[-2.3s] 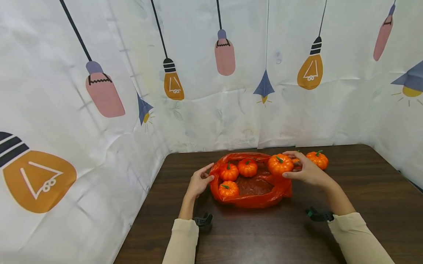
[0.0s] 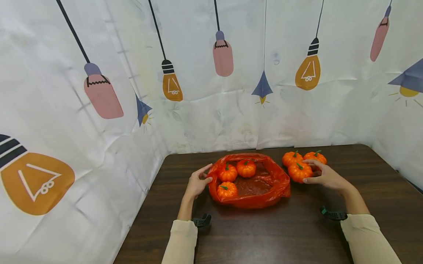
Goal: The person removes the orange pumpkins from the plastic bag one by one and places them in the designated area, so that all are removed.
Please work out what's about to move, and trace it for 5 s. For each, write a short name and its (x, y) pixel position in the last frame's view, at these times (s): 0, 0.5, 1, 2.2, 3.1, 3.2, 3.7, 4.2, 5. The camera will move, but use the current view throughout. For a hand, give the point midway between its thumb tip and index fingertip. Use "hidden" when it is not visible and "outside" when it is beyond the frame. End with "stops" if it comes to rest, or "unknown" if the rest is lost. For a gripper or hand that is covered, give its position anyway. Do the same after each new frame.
right hand: (299, 171) (300, 174) (300, 175) (300, 175) (302, 172) (302, 169) (289, 161) (259, 172) (231, 185)

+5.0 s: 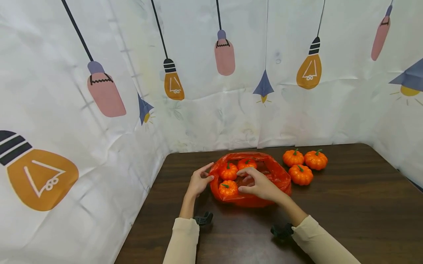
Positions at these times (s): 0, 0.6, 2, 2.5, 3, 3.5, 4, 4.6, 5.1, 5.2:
small orange pumpkin: (229, 189) (229, 189) (232, 185) (241, 180) (252, 177) (262, 175) (273, 172) (282, 167) (294, 162) (297, 160)
right hand: (232, 183) (225, 188) (229, 185) (238, 178) (250, 176) (260, 174) (272, 173) (283, 166) (297, 161) (300, 160)

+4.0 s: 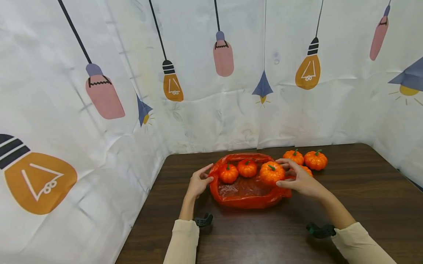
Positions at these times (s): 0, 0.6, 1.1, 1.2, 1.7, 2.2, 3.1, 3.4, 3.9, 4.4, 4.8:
small orange pumpkin: (272, 173) (282, 167) (294, 162) (297, 161) (311, 158) (320, 158) (325, 166) (325, 168) (326, 171) (326, 174) (326, 174)
right hand: (272, 173) (283, 167) (296, 162) (300, 160) (313, 157) (321, 157) (326, 165) (327, 168) (327, 170) (328, 173) (327, 174)

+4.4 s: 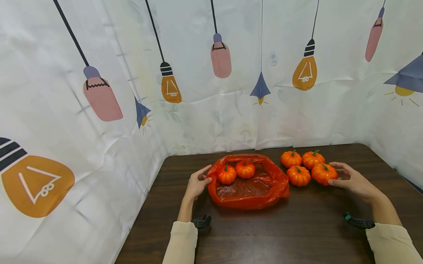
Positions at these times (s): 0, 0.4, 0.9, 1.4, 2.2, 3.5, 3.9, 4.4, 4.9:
right hand: (326, 173) (325, 174) (323, 174) (323, 174) (322, 174) (317, 162) (295, 164) (269, 175) (252, 180)

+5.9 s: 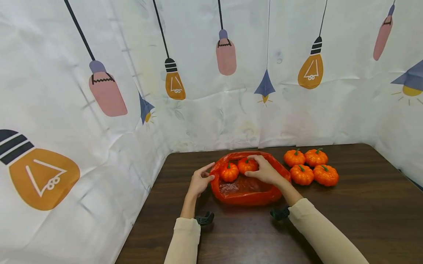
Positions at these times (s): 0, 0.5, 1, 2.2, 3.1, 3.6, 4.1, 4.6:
small orange pumpkin: (248, 166) (247, 165) (248, 167) (249, 170) (250, 172) (253, 172) (257, 171) (263, 172)
right hand: (241, 166) (241, 166) (242, 170) (245, 172) (246, 171) (249, 170) (254, 171) (261, 172)

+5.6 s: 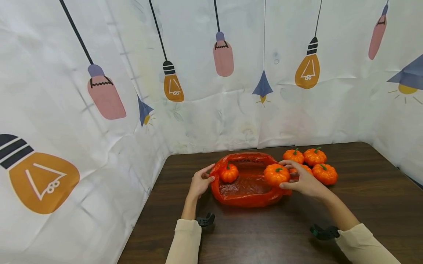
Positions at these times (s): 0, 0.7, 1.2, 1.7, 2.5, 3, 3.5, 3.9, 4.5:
small orange pumpkin: (276, 175) (291, 180) (304, 184) (310, 190) (309, 191) stops
right hand: (275, 175) (290, 178) (304, 184) (311, 190) (308, 191) (308, 191) (307, 191) (308, 188) (276, 171)

